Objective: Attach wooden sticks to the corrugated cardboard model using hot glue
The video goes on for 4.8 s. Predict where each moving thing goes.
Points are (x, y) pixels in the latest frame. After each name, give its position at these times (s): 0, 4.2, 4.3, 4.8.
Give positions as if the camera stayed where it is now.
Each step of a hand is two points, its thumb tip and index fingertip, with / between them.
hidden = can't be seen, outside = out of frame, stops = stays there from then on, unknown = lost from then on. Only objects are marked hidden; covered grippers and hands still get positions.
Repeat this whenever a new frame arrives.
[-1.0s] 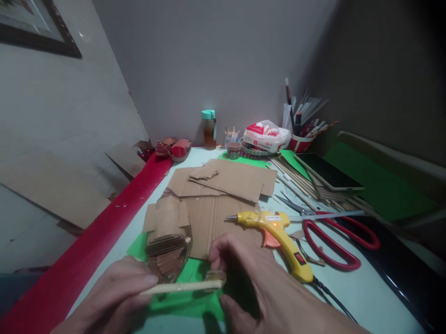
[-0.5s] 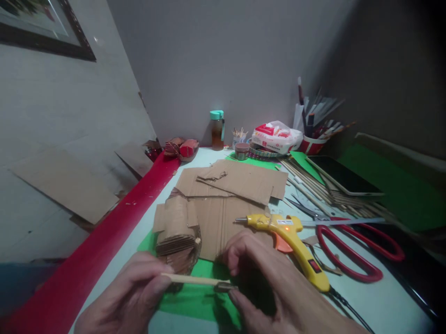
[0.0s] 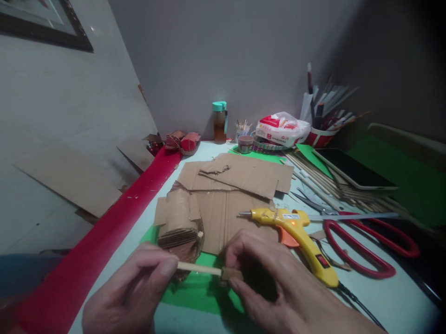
wooden stick with cardboard paddle tip: (203, 270) (209, 229) stops
left hand: (173, 255)/(170, 267) (162, 240)/(170, 229) (171, 244)/(182, 228) (167, 239)/(170, 227)
right hand: (236, 278)/(236, 278) (228, 228)/(221, 233) stops

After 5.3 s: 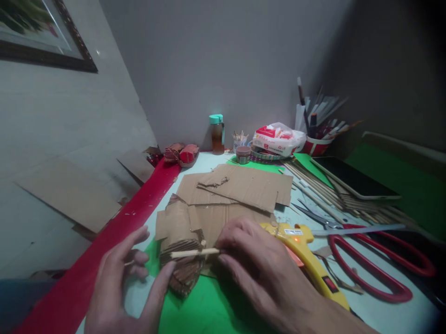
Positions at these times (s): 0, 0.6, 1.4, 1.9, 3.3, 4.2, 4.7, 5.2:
wooden stick with cardboard paddle tip: (208, 251) (202, 257) (201, 257) (203, 255) (205, 255) (204, 252) stops
left hand: (170, 258)/(144, 231) (162, 255)/(145, 227) (166, 249)/(154, 225) (165, 252)/(154, 226) (177, 259)/(180, 237) (172, 253)/(175, 233) (171, 250)/(171, 230) (160, 252)/(161, 233)
right hand: (227, 253)/(221, 260) (224, 258)/(218, 274) (222, 262)/(220, 278) (222, 263)/(218, 269) (220, 260)/(217, 262) (220, 260)/(216, 256) (221, 260)/(218, 254) (226, 265)/(220, 257)

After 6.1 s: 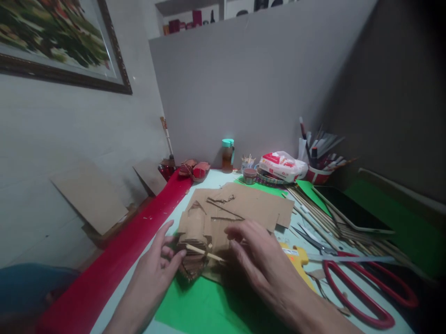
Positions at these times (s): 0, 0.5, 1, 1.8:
right hand: (235, 241)/(226, 241) (225, 261)/(223, 254) (220, 264)/(217, 261) (218, 259)/(219, 269)

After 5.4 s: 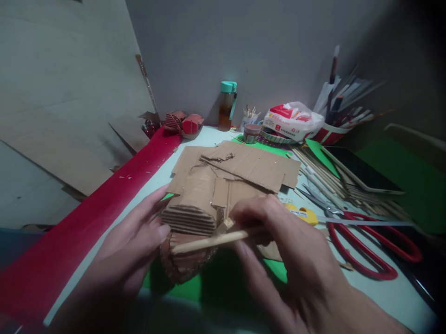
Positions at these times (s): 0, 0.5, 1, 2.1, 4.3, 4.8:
corrugated cardboard boat model: hidden hidden (186, 212) (184, 210) hidden (196, 209)
wooden stick with cardboard paddle tip: (222, 239) (219, 230) (221, 228) (220, 230) hidden (229, 233)
right hand: (240, 243)/(234, 234) (244, 237)/(233, 238) (240, 234)/(234, 242) (231, 240)/(232, 249) (246, 206)/(236, 182) (241, 230)/(239, 226)

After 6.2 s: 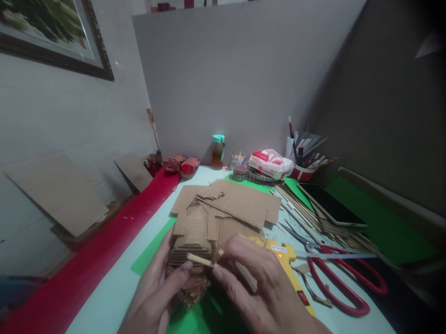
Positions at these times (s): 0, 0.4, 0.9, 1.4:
right hand: (216, 264)/(228, 282) (216, 266)/(224, 276) (215, 266)/(219, 275) (217, 267)/(222, 280)

